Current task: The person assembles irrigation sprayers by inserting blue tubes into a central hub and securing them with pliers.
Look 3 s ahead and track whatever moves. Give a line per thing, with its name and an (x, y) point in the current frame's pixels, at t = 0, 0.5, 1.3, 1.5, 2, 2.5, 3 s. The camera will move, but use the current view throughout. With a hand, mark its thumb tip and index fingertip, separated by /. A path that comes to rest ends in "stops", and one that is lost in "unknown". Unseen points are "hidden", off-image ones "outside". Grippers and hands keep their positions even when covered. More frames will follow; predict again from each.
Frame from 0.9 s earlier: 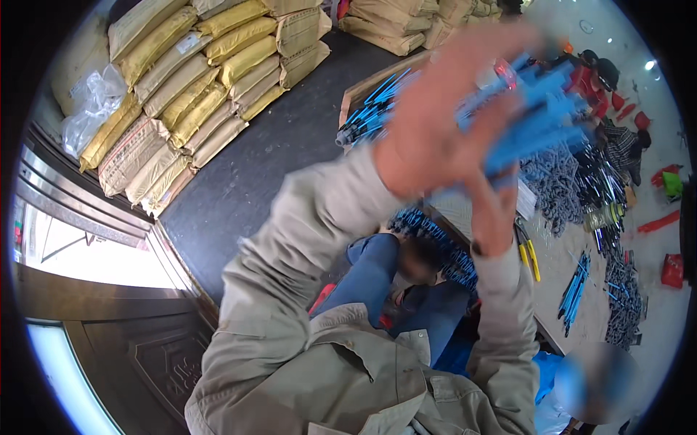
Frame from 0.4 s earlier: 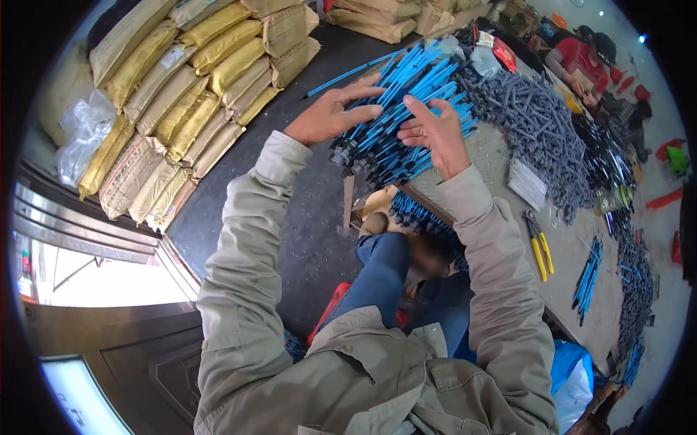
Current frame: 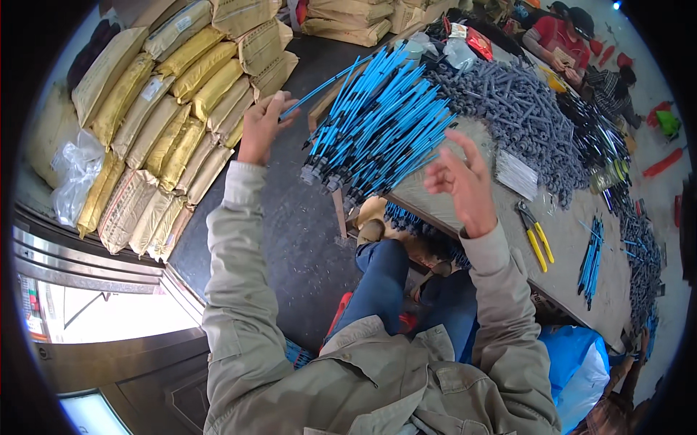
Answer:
blue tube sprayer assembly: hidden (615, 213) (615, 213) (614, 221) (626, 228) (541, 277) (523, 279)
left hand: (284, 96)/(285, 86) (303, 166)/(305, 154) (521, 288)/(524, 285) (513, 290)/(517, 287) (512, 295)/(514, 292) (534, 253)/(533, 238) (526, 252)/(519, 247)
right hand: (449, 150)/(447, 135) (608, 219)/(610, 217) (603, 236)/(602, 235) (615, 233)/(614, 232) (613, 226)/(611, 231) (531, 288)/(519, 284) (509, 294)/(511, 291)

